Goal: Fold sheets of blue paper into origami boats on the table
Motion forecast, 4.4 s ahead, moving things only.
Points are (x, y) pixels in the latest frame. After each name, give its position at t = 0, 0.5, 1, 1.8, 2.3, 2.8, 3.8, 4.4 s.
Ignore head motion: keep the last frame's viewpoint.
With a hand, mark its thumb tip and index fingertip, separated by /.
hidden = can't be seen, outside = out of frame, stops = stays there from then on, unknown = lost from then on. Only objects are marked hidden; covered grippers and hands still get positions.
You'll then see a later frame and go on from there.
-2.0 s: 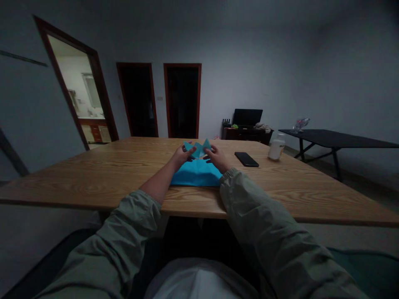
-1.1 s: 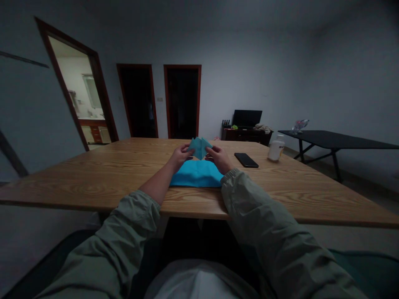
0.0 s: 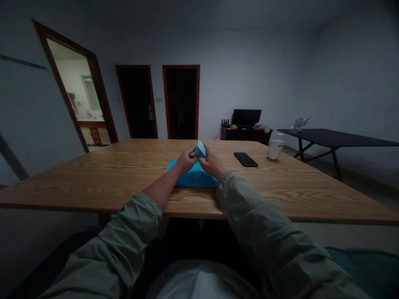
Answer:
light blue folded paper sheet: (199, 149) (197, 150) (194, 150) (197, 152) (197, 151) (197, 168) (196, 154) (196, 150)
left hand: (201, 157)/(201, 150) (192, 152)/(191, 145) (195, 153)/(195, 148) (196, 156)/(194, 155) (186, 153)/(190, 147) (192, 173)/(191, 173) (190, 160)/(193, 154) (189, 153)/(191, 149)
right hand: (200, 158)/(203, 143) (205, 154)/(207, 141) (196, 158)/(194, 154) (200, 156)/(204, 155) (209, 152)/(205, 146) (204, 174)/(202, 171) (203, 158)/(204, 157) (203, 154)/(205, 155)

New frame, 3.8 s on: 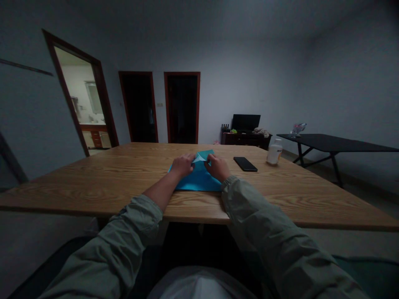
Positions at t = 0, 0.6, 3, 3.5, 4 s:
light blue folded paper sheet: (199, 159) (200, 155) (197, 153) (197, 175) (199, 172)
left hand: (193, 165)/(196, 159) (193, 158)/(194, 154) (178, 157)/(178, 158) (179, 170)/(179, 169) (177, 171)/(174, 170)
right hand: (206, 163)/(207, 162) (206, 159)/(208, 160) (221, 151)/(224, 155) (214, 163)/(213, 164) (219, 162)/(225, 156)

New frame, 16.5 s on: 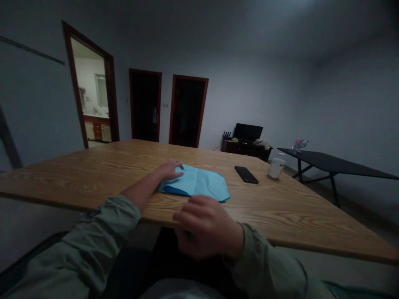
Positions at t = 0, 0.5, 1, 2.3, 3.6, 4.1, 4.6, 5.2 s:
light blue folded paper sheet: (196, 182) (175, 167) (172, 165) (203, 184) (206, 186) (208, 182) (212, 184) (205, 186)
stack of bright blue paper: (194, 187) (176, 172) (155, 168) stops
left hand: (183, 175)/(184, 170) (178, 178)/(173, 170) (185, 180)/(182, 174) (192, 190)/(191, 177) (187, 175)/(187, 172) (183, 175)/(183, 171) (198, 186)/(196, 181) (197, 185)/(190, 173)
right hand: (180, 240)/(172, 228) (206, 186)/(208, 183) (210, 182)/(211, 182) unknown

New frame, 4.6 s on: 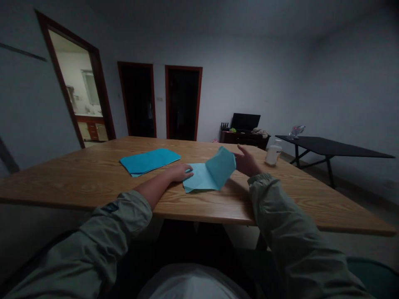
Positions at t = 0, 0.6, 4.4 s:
light blue folded paper sheet: (209, 173) (203, 175) (198, 173)
left hand: (194, 175)/(193, 171) (194, 174)/(187, 163) (189, 164)/(185, 166)
right hand: (232, 148)/(224, 157) (210, 166)/(213, 162) unknown

